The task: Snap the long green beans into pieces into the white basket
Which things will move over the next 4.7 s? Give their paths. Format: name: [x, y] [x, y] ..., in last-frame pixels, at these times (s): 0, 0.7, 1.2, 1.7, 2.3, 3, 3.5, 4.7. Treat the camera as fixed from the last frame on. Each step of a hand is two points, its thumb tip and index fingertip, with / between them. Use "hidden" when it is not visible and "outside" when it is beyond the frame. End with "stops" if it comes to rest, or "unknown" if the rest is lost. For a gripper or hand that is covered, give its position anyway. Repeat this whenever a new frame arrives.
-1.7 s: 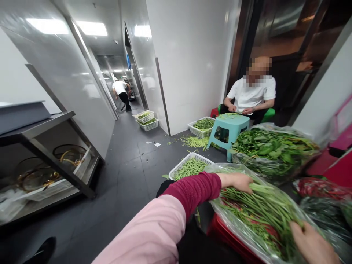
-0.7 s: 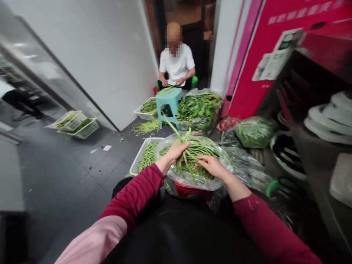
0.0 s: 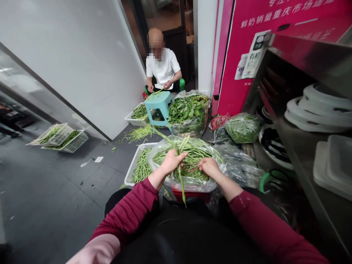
bunch of long green beans: [179, 155] [172, 156] [195, 158] [183, 166] [174, 159] [190, 160] [179, 162] [176, 155]
left hand: [188, 152]/[184, 157] [179, 148]/[178, 154] [193, 168]/[191, 161] [193, 165]/[189, 172] [171, 144]/[171, 148] [189, 159]/[188, 161] unknown
right hand: [199, 163]/[198, 166] [186, 169]/[186, 175] unknown

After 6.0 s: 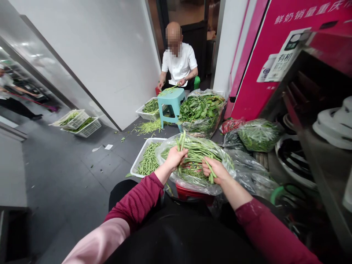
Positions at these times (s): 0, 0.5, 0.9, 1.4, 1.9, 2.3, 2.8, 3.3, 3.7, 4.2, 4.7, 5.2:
bunch of long green beans: [190, 154] [201, 159] [196, 159] [205, 160] [202, 164] [208, 170] [206, 165] [196, 164] [195, 168] [199, 168] [201, 168] [192, 168]
left hand: [191, 151]/[188, 155] [201, 159]/[198, 161] [198, 153]/[197, 154] [197, 167]/[193, 168] [191, 164]/[191, 167] [184, 154]/[187, 154] [176, 152]/[175, 158] unknown

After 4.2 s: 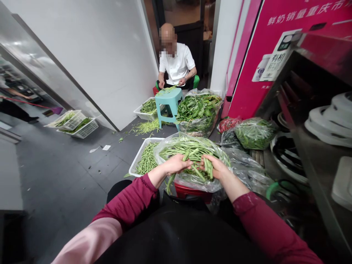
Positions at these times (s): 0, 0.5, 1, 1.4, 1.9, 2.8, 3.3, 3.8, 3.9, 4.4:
bunch of long green beans: [197, 166] [199, 166] [190, 166] [190, 167] [198, 168] [196, 170] [204, 168] [203, 172] [204, 171] [198, 164]
left hand: [194, 162]/[190, 168] [190, 161]/[188, 162] [184, 139]/[191, 144] [186, 139]/[191, 142] [184, 147]/[183, 154] [187, 155]/[186, 158] [195, 161]/[192, 163] [199, 166]/[200, 163] [196, 166]/[198, 165] [191, 161]/[192, 161]
right hand: [202, 157]/[203, 159] [198, 166]/[199, 164] [190, 172]/[189, 172] [191, 172]/[193, 173] unknown

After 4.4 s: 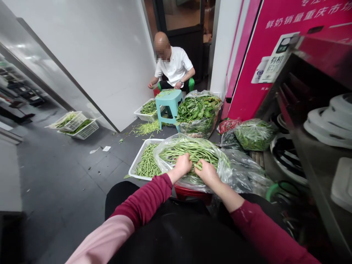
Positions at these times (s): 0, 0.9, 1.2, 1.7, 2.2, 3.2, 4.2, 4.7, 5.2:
bunch of long green beans: [197, 166] [205, 167] [203, 169] [207, 171] [206, 168] [207, 171] [201, 171] [156, 145] hidden
left hand: [190, 162]/[191, 162] [197, 172]/[199, 178] [194, 179]/[194, 185] [192, 156]/[195, 157] [199, 155]/[197, 161] [193, 156]/[190, 161] [187, 164]/[190, 162] [177, 183]/[178, 179] [166, 174]/[165, 176]
right hand: [196, 167]/[196, 166] [201, 156]/[203, 158] [199, 159]/[202, 161] [199, 167]/[200, 167] [203, 158]/[202, 160] [202, 160]/[202, 160] [197, 163]/[199, 159] [152, 141]/[153, 140] [148, 137]/[150, 135]

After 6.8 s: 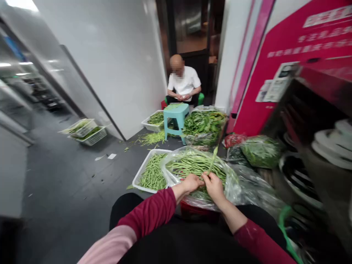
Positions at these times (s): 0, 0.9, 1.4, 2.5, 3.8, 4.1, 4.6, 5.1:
small bunch of long green beans: [210, 167] [202, 170] [204, 182] [205, 185] hidden [211, 179] [210, 191] [215, 175]
left hand: [205, 181]/[200, 185] [201, 157]/[203, 160] [184, 144]/[183, 149] [201, 170]/[198, 181] [186, 190]/[188, 185] [189, 190]/[191, 187] [199, 184]/[198, 185] [189, 181]/[187, 184]
right hand: [202, 173]/[203, 176] [203, 182]/[199, 184] [208, 185]/[202, 182] [203, 178]/[201, 185] unknown

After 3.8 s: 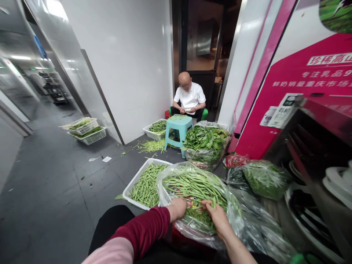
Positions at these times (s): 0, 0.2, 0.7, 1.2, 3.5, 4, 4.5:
small bunch of long green beans: hidden [211, 205] [210, 219] [216, 201] [196, 199] [197, 208] [193, 199]
left hand: [182, 213]/[184, 207] [185, 213]/[187, 210] [197, 209]/[196, 209] [187, 204]/[185, 207] [187, 212]/[184, 213] [182, 196]/[179, 196] [188, 185]/[187, 186]

